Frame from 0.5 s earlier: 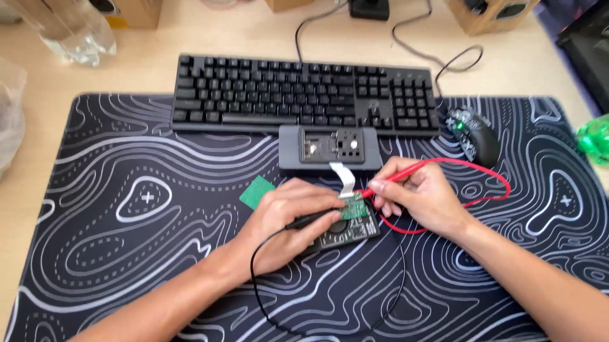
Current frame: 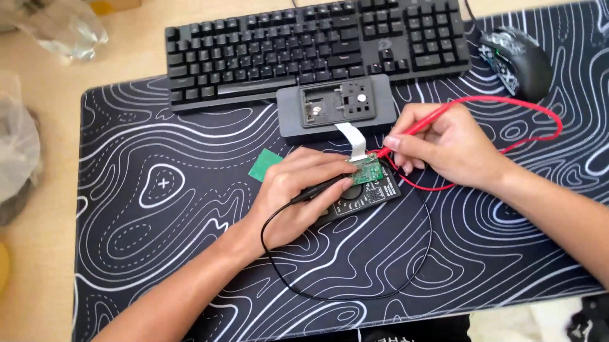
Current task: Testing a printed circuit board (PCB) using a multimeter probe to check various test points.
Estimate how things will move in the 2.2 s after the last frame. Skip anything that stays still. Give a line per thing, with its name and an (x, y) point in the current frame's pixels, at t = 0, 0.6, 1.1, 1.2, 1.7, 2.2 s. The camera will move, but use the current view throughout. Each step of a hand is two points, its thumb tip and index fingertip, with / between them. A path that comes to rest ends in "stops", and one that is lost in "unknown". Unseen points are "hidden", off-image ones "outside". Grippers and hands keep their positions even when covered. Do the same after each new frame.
red multimeter probe: (416, 128) (414, 136) (422, 137) (424, 136) (426, 137) (421, 139)
right hand: (389, 144)/(388, 148) (381, 150)/(375, 143) (387, 149)/(387, 149) (387, 149)/(388, 152) (391, 149)/(399, 154) (387, 152)/(392, 155)

